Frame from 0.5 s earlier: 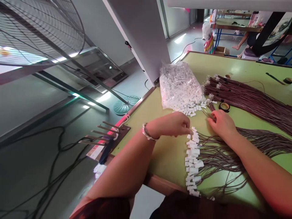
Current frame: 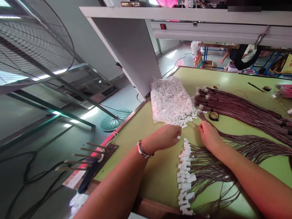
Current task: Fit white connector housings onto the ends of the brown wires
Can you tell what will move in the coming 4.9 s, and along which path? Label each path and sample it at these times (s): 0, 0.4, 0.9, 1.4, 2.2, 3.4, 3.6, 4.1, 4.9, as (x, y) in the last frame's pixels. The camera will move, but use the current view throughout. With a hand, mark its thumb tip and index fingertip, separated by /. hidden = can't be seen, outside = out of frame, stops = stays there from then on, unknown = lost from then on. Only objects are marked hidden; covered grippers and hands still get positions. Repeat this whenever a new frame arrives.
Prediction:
white connector housing: (178, 137) (185, 125) (186, 128) (188, 126) (186, 128) (189, 132) (191, 132) (193, 131) (195, 133)
left hand: (175, 138)/(179, 139) (185, 127)/(187, 126) (187, 129)/(188, 129) (191, 128)/(192, 123) (189, 125)/(187, 125) (192, 124)/(191, 132) (192, 127)/(193, 131) (194, 130)/(193, 132) (197, 132)/(196, 134)
right hand: (200, 128)/(200, 129) (196, 132)/(194, 133) (196, 131)/(194, 132) (199, 128)/(200, 132) (198, 130)/(199, 135) (199, 134)/(201, 138) stops

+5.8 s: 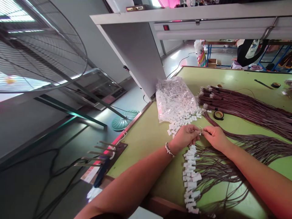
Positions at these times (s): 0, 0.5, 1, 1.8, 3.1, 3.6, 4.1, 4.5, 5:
left hand: (202, 132)/(200, 134) (201, 130)/(199, 133) (202, 130)/(199, 133) (190, 127)/(193, 125) (198, 130)/(199, 128) (200, 133)/(200, 133) (200, 135)/(201, 135) (200, 133)/(200, 133) (200, 131)/(198, 133)
right hand: (202, 132)/(205, 139) (202, 131)/(203, 138) (201, 132)/(205, 138) (204, 128)/(204, 131) (204, 130)/(202, 133) (203, 132)/(203, 137) (203, 134)/(203, 139) (203, 131)/(202, 133) (206, 131)/(206, 135)

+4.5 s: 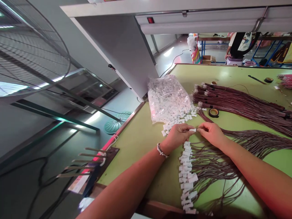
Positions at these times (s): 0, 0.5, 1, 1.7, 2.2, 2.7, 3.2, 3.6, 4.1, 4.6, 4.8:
left hand: (195, 132)/(195, 132) (195, 130)/(193, 132) (196, 133)/(194, 131) (196, 132)/(195, 131) (196, 133)/(196, 132) (195, 130)/(193, 134) (195, 130)/(193, 136) (196, 132)/(196, 136) (196, 127)/(192, 136) (194, 124)/(190, 136) (193, 123)/(190, 135)

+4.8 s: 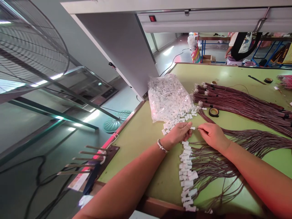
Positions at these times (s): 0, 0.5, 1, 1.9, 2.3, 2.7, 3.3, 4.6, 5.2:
bundle of brown wires with white connectors: (216, 167) (216, 167) (216, 167) (216, 167) (216, 167) (216, 167) (216, 167) (222, 176) (220, 175)
small bunch of brown wires: (205, 117) (205, 117) (205, 117) (205, 117) (205, 117) (205, 117) (205, 117) (200, 116) (200, 125)
left hand: (194, 122)/(190, 134) (195, 122)/(196, 127) (196, 126)/(192, 136) (196, 129)/(196, 130) (197, 128)/(194, 131) (196, 128)/(194, 130) (198, 130)/(195, 132) (202, 166)/(202, 168) (184, 134)/(179, 140)
right hand: (200, 129)/(198, 131) (200, 128)/(200, 132) (200, 130)/(199, 133) (200, 129)/(198, 132) (202, 129)/(202, 132) (201, 129)/(200, 132) (200, 130)/(200, 134) (203, 117)/(205, 118) (196, 128)/(197, 127)

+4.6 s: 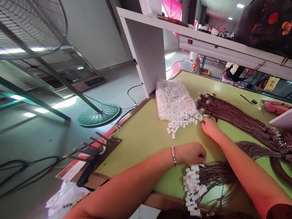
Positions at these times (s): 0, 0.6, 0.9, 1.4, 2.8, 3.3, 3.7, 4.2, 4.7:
small bunch of brown wires: (202, 121) (205, 128) (205, 129) (206, 127) (205, 130) stops
white connector housing: hidden hidden (177, 131) (195, 130) stops
left hand: (204, 164)/(202, 166) (192, 133)/(187, 138) (178, 135)/(177, 134) (196, 126)/(193, 130) (194, 131)/(195, 129) (195, 129)/(194, 130) (195, 128)/(195, 131) (197, 134)/(196, 132) (198, 133)/(195, 132)
right hand: (204, 123)/(205, 124) (200, 131)/(201, 130) (201, 131)/(201, 132) (202, 131)/(204, 133) (200, 133)/(202, 136) stops

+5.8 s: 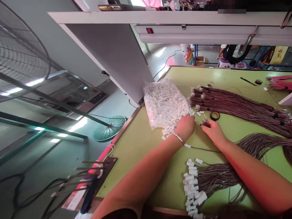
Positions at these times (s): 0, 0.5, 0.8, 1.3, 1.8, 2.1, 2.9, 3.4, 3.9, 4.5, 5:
small bunch of brown wires: (206, 124) (203, 126) (203, 127) (204, 127) (203, 128) (201, 129) (202, 128) (201, 129) (201, 129) (203, 126) (205, 124)
white connector housing: hidden (182, 120) (190, 129) (189, 129) (191, 131) (194, 133) (192, 131) (193, 132) (194, 132) (188, 141) (186, 146)
brown wire: hidden hidden hidden (197, 129) (196, 130) (197, 131) (197, 130) (196, 130) (197, 130) (200, 138) (203, 145)
left hand: (194, 122)/(193, 122) (183, 125)/(185, 122) (189, 129)/(187, 128) (187, 126)/(188, 127) (190, 130)/(190, 125) (194, 133)/(193, 122) (195, 133)/(194, 131) (195, 132)/(193, 133) (196, 132)/(193, 133) (190, 142)/(189, 144) (187, 127)/(190, 127)
right hand: (201, 126)/(204, 128) (199, 127)/(204, 133) (199, 130)/(203, 133) (200, 131)/(203, 133) (200, 132)/(202, 135) (197, 132)/(201, 136) (197, 130)/(199, 133) (197, 131)/(198, 135) (197, 131)/(199, 134) (198, 128)/(199, 132) (200, 126)/(201, 129)

